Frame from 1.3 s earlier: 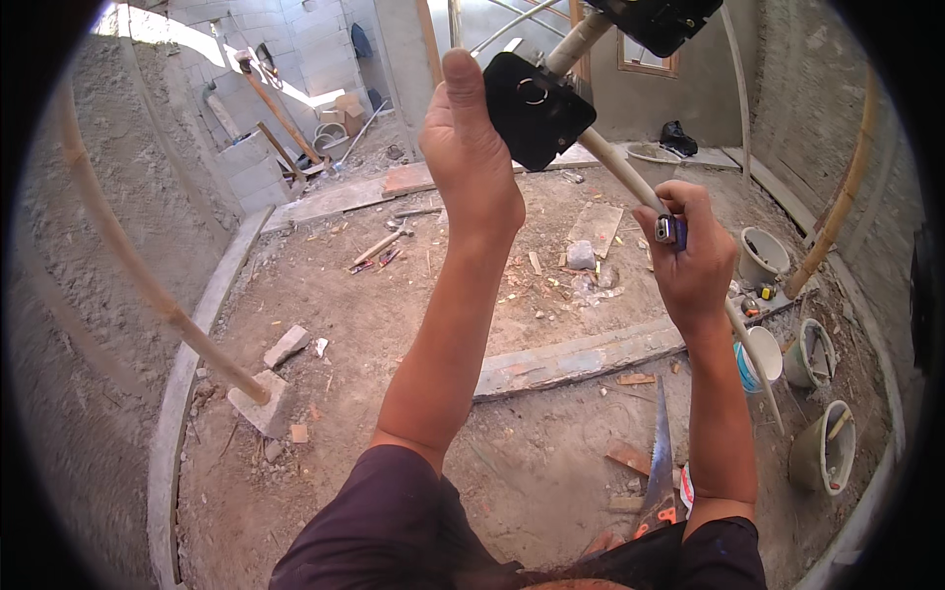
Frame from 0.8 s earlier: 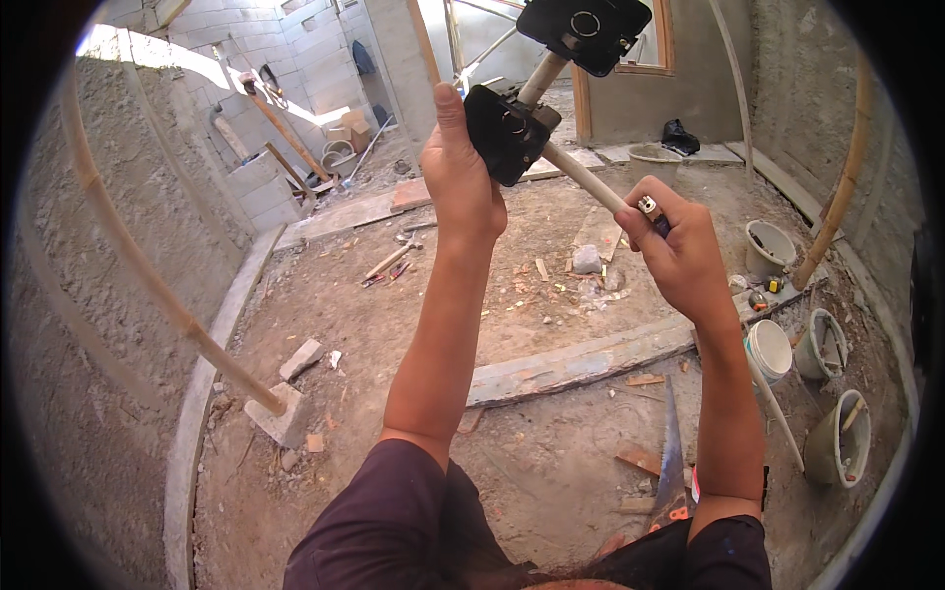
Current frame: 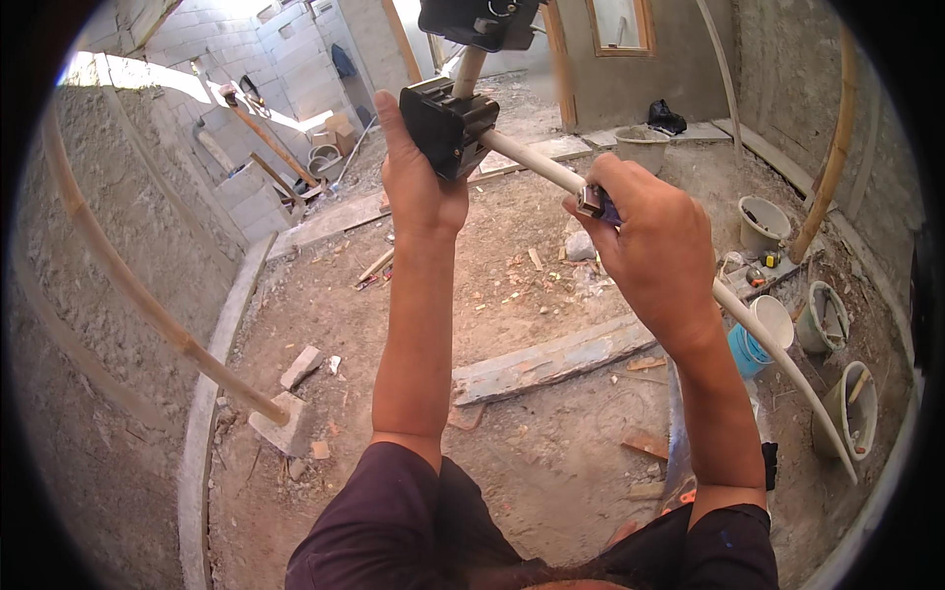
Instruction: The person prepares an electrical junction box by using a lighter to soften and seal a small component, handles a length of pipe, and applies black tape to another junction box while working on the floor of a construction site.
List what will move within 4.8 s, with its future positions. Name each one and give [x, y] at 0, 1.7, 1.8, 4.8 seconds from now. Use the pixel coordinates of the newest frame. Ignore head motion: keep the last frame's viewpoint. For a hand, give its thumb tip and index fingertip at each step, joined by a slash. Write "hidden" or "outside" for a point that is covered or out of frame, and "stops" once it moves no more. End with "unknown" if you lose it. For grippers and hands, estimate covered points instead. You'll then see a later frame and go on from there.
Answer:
pair of black junction boxes joined by a short pipe: [468, 72] [449, 89] [449, 88] hidden
long white conduit pipe: [721, 292] [641, 268] [642, 268] [724, 307]
purple lighter: [600, 204] [621, 227] [621, 225] hidden
left hand: [371, 100]/[443, 93] [314, 146]/[419, 84] [314, 146]/[419, 85] unknown
right hand: [580, 205]/[609, 198] [580, 243]/[577, 232] [578, 242]/[582, 227] [638, 246]/[639, 240]

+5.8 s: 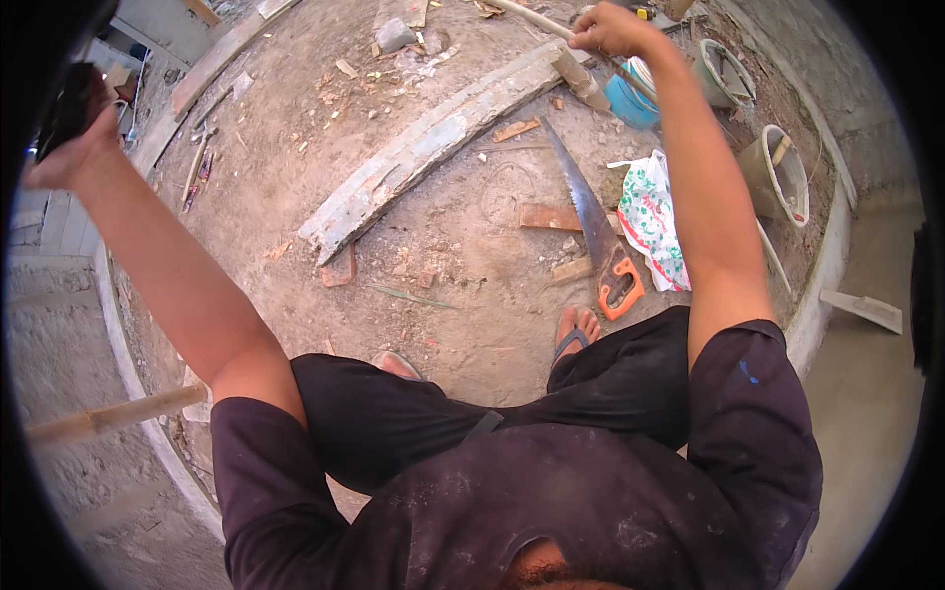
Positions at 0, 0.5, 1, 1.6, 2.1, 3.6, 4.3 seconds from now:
pair of black junction boxes joined by a short pipe: hidden [419, 81] [431, 128] stops
long white conduit pipe: [628, 74] [609, 107] [635, 133] [652, 141] stops
single black junction box: hidden hidden hidden [687, 209] [687, 205] [297, 125] [286, 147]
single black junction box: hidden hidden hidden [695, 234] [697, 232] [340, 113] [349, 142]
right hand: [579, 49]/[589, 45] [602, 109]/[602, 105] [624, 114]/[625, 114] [696, 223]/[710, 220] [691, 224]/[704, 211] [338, 146]/[336, 84] [349, 182]/[376, 120]

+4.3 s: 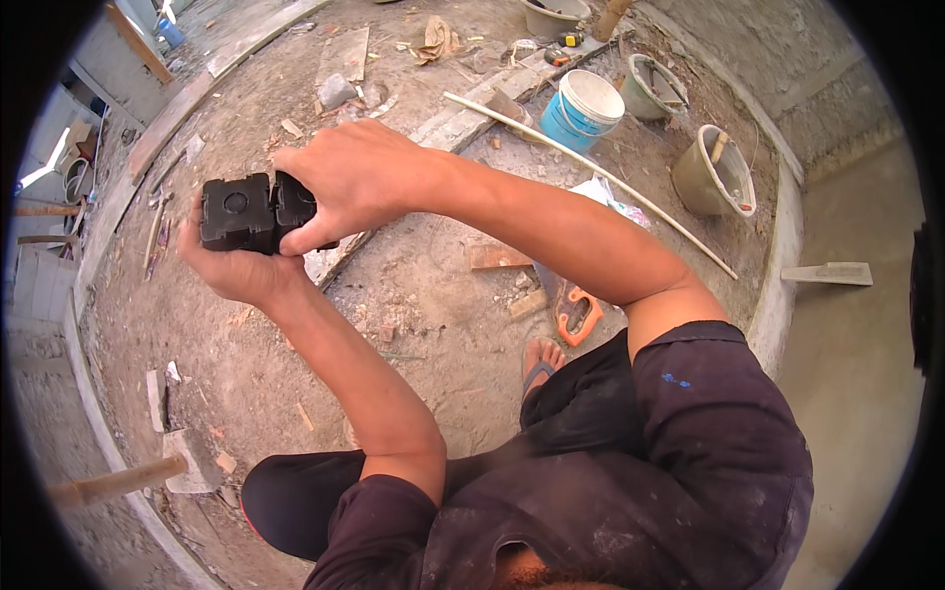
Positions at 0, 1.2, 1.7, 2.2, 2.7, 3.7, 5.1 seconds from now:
single black junction box: [238, 214] [293, 209] [321, 198] [322, 202] [311, 216] [303, 217] [303, 197]
single black junction box: [297, 206] [336, 209] [363, 191] [365, 187] [356, 202] [350, 205] [358, 190]
left hand: [187, 222]/[208, 187] [235, 184]/[275, 175] [256, 173]/[294, 169] [253, 203]/[286, 185] [257, 213]/[284, 198] [257, 222]/[282, 201] [257, 195]/[289, 180]
right hand: [301, 247]/[321, 182] [348, 241]/[373, 196] [365, 232]/[376, 192] [362, 220]/[379, 183] [355, 237]/[376, 201] [347, 240]/[356, 191] [344, 199]/[361, 179]

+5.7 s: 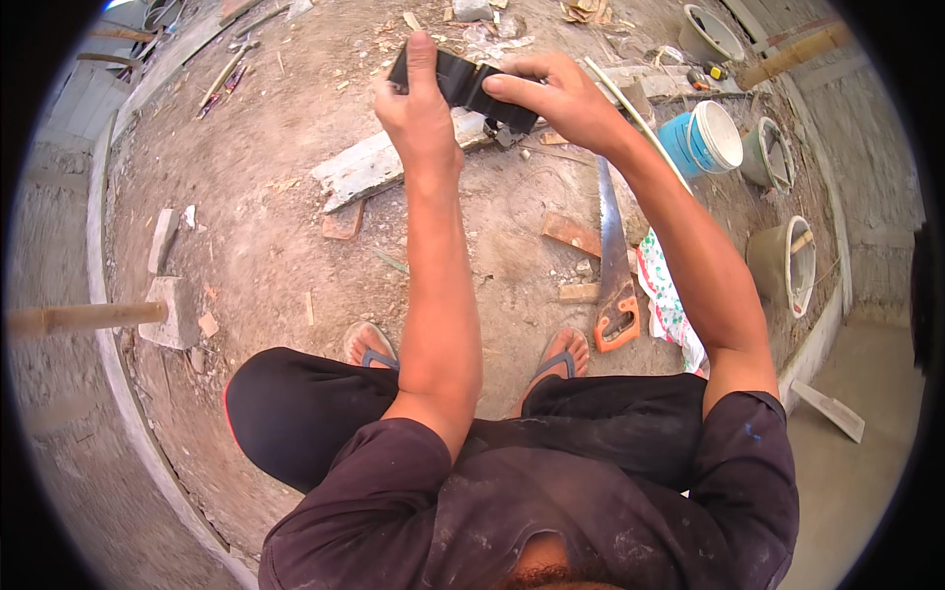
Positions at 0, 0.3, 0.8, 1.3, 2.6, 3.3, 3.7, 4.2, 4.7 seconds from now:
single black junction box: [436, 74] [433, 82] [417, 70] [430, 88] hidden hidden hidden hidden hidden
single black junction box: [505, 100] [506, 97] [499, 96] [664, 193] hidden hidden hidden hidden hidden
left hand: [413, 38]/[432, 59] [411, 45]/[434, 69] [368, 38]/[399, 38] [392, 75]/[412, 78] unknown
right hand: [488, 87]/[492, 91] [487, 79]/[502, 106] [489, 25]/[506, 55] [648, 183]/[657, 183] unknown

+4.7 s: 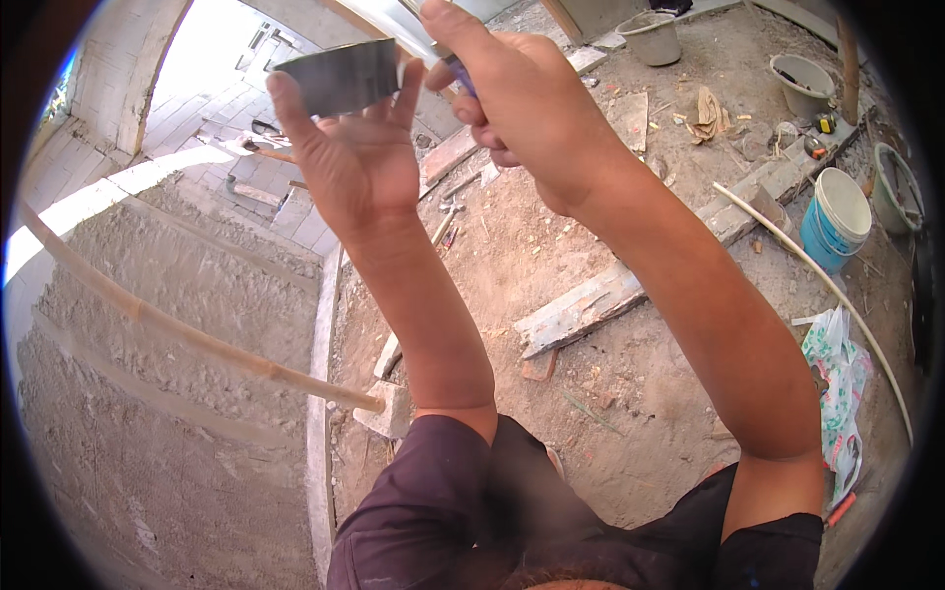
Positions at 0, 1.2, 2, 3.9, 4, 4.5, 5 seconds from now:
purple lighter: [459, 75] [552, 23] [481, 76] [437, 60] stops
single black junction box: [337, 78] [448, 27] [364, 41] [339, 30] stops
left hand: [270, 86]/[322, 58] [417, 50]/[386, 28] [423, 70]/[298, 37] [368, 59]/[264, 43] [365, 60]/[264, 45] [365, 60]/[257, 46] [374, 63]/[257, 46]
right hand: [422, 33]/[442, 88] [485, 47]/outside [479, 36]/[479, 103] [451, 32]/[437, 94] [450, 29]/[438, 83] [450, 25]/[444, 88] [455, 26]/[448, 80]

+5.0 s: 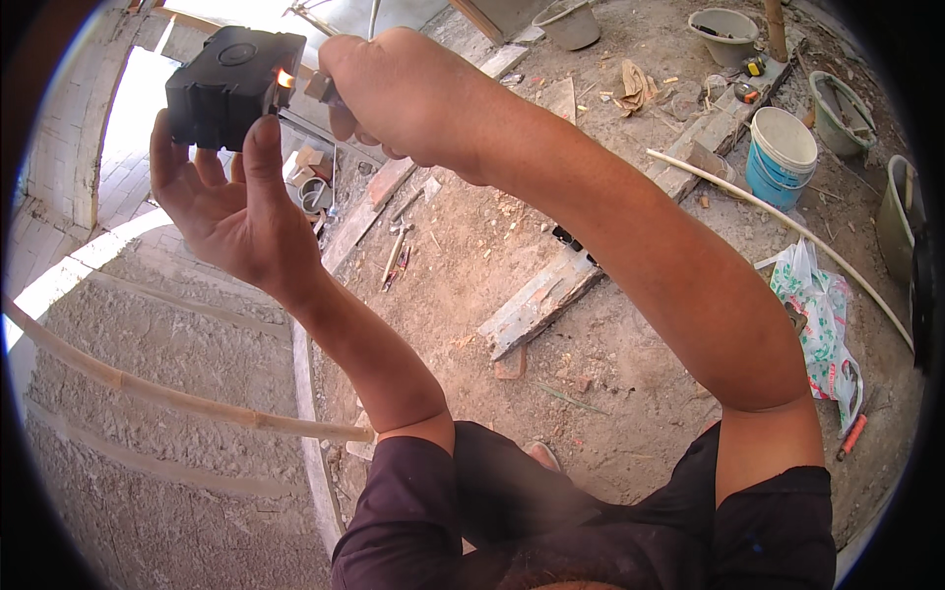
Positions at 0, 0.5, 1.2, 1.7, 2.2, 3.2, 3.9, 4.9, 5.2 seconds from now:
purple lighter: [328, 91] [329, 93] [325, 94] [322, 89] [317, 89] [316, 92] [322, 85] [433, 49] [442, 77]
single black junction box: [233, 87] [231, 90] [232, 90] [230, 88] [230, 87] [225, 91] [224, 85] [349, 47] [370, 72]
left hand: [269, 113]/[172, 118] [268, 116]/[173, 122] [267, 116]/[169, 125] [266, 116]/[165, 122] [262, 114]/[163, 121] [263, 119]/[161, 131] [268, 118]/[155, 125] [312, 85]/[300, 70] [332, 100]/[334, 82]
right hand: [337, 60]/[348, 109] [339, 60]/[350, 116] [342, 62]/[343, 108] [350, 64]/[338, 96] [348, 69]/[337, 101] [339, 63]/[333, 111] [329, 55]/[326, 121] [406, 74]/[374, 12] [441, 84]/[388, 17]

